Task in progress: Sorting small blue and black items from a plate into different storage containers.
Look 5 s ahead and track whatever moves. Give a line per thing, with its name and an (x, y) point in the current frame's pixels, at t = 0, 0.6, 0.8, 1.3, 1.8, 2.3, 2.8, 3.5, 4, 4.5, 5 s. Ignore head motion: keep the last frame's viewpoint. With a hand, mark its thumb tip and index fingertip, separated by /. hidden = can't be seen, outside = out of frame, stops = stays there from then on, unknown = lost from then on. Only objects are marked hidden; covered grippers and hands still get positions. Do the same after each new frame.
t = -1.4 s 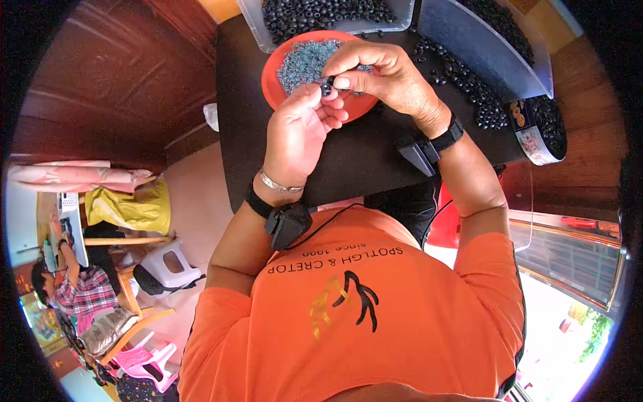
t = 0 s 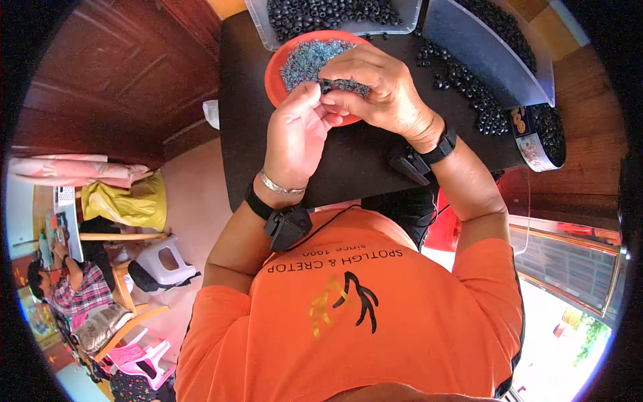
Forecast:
left hand: (311, 84)/(323, 89) (311, 84)/(324, 86) (309, 84)/(328, 85) (310, 85)/(333, 86) (308, 85)/(328, 85) (309, 84)/(328, 81) (309, 84)/(326, 86) (303, 69)/(322, 70) (307, 60)/(324, 63) (311, 60)/(327, 65) (328, 74)/(346, 77)
right hand: (333, 99)/(328, 77) (332, 104)/(329, 78) (333, 105)/(328, 80) (336, 91)/(328, 82) (342, 86)/(324, 77) (332, 108)/(324, 77) (328, 99)/(327, 79) (495, 0)/outside (414, 68)/(410, 60) (440, 76)/(437, 68) (375, 77)/(363, 61)

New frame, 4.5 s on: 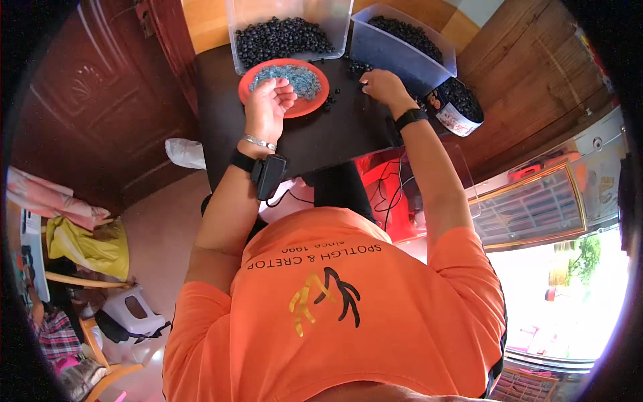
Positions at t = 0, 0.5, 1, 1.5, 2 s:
small black bead-like cap: hidden (312, 79) (285, 86) (286, 90) (285, 91)
left hand: (271, 79)/(282, 82) (285, 84)/(297, 87) (275, 86)/(285, 87) (275, 90)/(285, 91) (274, 91)/(286, 88)
right hand: (366, 87)/(363, 82) (317, 84)/(309, 74) (292, 93)/(283, 77) (292, 96)/(288, 84) (290, 99)/(285, 85)

